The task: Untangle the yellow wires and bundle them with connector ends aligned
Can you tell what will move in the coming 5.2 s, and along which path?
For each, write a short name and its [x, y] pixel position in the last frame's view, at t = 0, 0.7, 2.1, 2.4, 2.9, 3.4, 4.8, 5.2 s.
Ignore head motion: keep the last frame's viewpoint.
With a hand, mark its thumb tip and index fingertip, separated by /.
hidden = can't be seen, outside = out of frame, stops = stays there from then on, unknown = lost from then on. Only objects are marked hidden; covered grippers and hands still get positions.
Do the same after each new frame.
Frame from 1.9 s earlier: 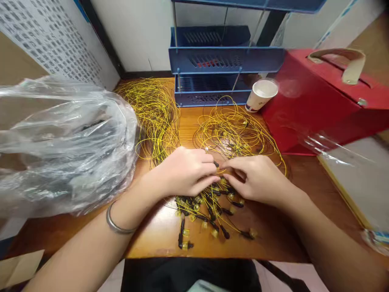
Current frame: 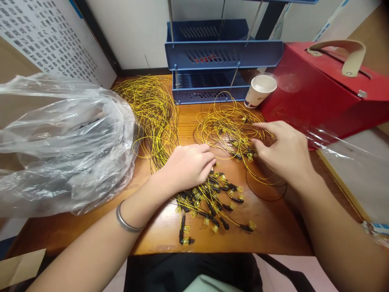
yellow and black wire with connector: hidden [214, 163] [214, 175] [223, 177] [219, 226] [208, 201] [206, 203] [169, 185]
left hand: [214, 161]/[208, 165] [209, 161]/[211, 161] [202, 146]/[216, 135] [206, 158]/[219, 161] [209, 161]/[225, 154] [214, 168]/[224, 170] [220, 163]/[226, 162] [188, 130]/[195, 126]
right hand: [254, 138]/[253, 126] [221, 167]/[218, 164] [227, 173]/[222, 173] [229, 168]/[221, 166] [235, 191]/[222, 190] [226, 175]/[217, 171] [225, 175]/[216, 175] [231, 152]/[229, 149]

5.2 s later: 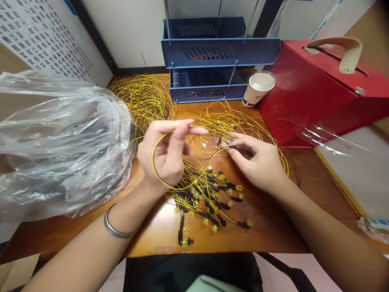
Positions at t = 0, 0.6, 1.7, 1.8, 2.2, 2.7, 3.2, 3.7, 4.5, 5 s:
yellow and black wire with connector: [167, 185] [159, 253] [199, 141] [198, 141] [214, 108] [217, 118] [140, 233] [166, 264] [179, 177] [192, 171]
left hand: [185, 128]/[193, 124] [196, 140]/[205, 131] [220, 163]/[219, 161] [220, 166]/[217, 157] [221, 164]/[220, 160] [219, 165]/[215, 170] [214, 168]/[232, 158] [215, 154]/[219, 149] [215, 149]/[221, 148] [205, 138]/[215, 136]
right hand: [230, 150]/[228, 147] [232, 168]/[228, 166] [220, 164]/[218, 164] [220, 163]/[218, 164] [232, 155]/[218, 153] [228, 161]/[221, 158] [229, 206]/[219, 211] [233, 250]/[234, 256] [224, 162]/[223, 174] [247, 135]/[245, 145]

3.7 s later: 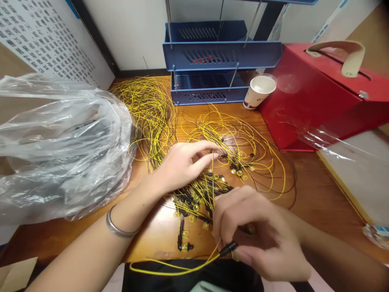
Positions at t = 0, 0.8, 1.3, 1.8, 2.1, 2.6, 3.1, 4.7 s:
yellow and black wire with connector: [164, 273] [179, 181] [192, 175] [184, 197] [180, 196] [177, 191] [169, 176] [131, 189]
left hand: [216, 157]/[220, 152] [215, 153]/[222, 151] [206, 142]/[215, 140] [221, 164]/[227, 151] [221, 163]/[231, 162] [223, 161]/[220, 124] [210, 141]/[185, 111] [168, 121]/[168, 131]
right hand: [234, 258]/[235, 266] [224, 166]/[224, 178] [248, 138]/[246, 148] [239, 172]/[241, 183] [232, 169]/[234, 180] [233, 164]/[235, 175] [235, 161]/[234, 172] [242, 143]/[241, 153]

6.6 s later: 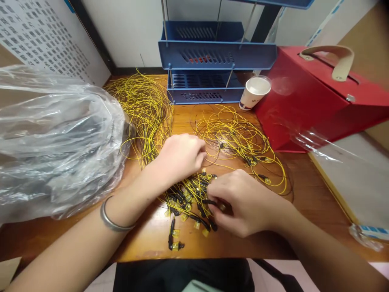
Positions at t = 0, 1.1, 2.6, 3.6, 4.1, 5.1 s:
left hand: [203, 152]/[200, 155] [203, 164]/[199, 166] [203, 174]/[201, 177] [210, 177]/[209, 177] [210, 178]/[208, 179] [217, 186]/[209, 179]
right hand: [216, 209]/[226, 210] [229, 155]/[227, 152] [210, 177]/[210, 180] [216, 185]/[214, 181] [216, 176]/[214, 180] [235, 190]/[231, 191]

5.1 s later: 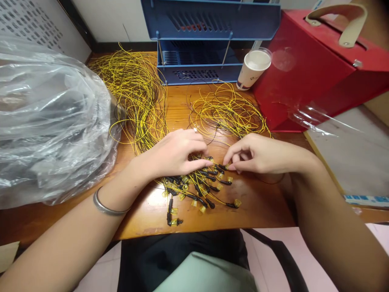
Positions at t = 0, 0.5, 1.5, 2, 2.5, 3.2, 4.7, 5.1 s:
yellow and black wire with connector: [220, 166] [221, 169] [220, 167] [214, 153] [214, 147] [215, 146] hidden hidden
left hand: [214, 165]/[205, 160] [213, 165]/[204, 160] [213, 165]/[205, 159] [217, 157]/[214, 154] [216, 151]/[219, 146] [216, 151]/[218, 145] [215, 153]/[212, 152] [214, 152]/[210, 152]
right hand: [232, 169]/[227, 171] [233, 169]/[227, 172] [230, 166]/[223, 169] [218, 160]/[215, 155] [217, 153]/[220, 148] [218, 151]/[216, 147] [227, 165]/[230, 163] [225, 174]/[221, 179]

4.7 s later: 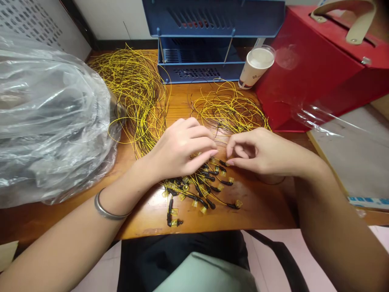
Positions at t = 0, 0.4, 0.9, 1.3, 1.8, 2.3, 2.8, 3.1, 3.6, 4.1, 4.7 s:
yellow and black wire with connector: [216, 172] [216, 173] [224, 152] [222, 149] [222, 146] [221, 144] [219, 141] [221, 143] stops
left hand: [216, 153]/[213, 152] [214, 152]/[211, 152] [221, 162]/[223, 154] [220, 154]/[219, 150] [221, 152]/[224, 147] [220, 150]/[224, 144] [219, 146]/[222, 142] [220, 150]/[222, 145] stops
right hand: [228, 165]/[231, 164] [226, 175]/[222, 179] [231, 156]/[226, 155] [231, 157]/[227, 150] [227, 155]/[228, 147] [221, 151]/[227, 147] [224, 144]/[221, 140] [226, 144]/[221, 142] [226, 150]/[219, 148] [222, 146]/[219, 145] [224, 150]/[223, 143]

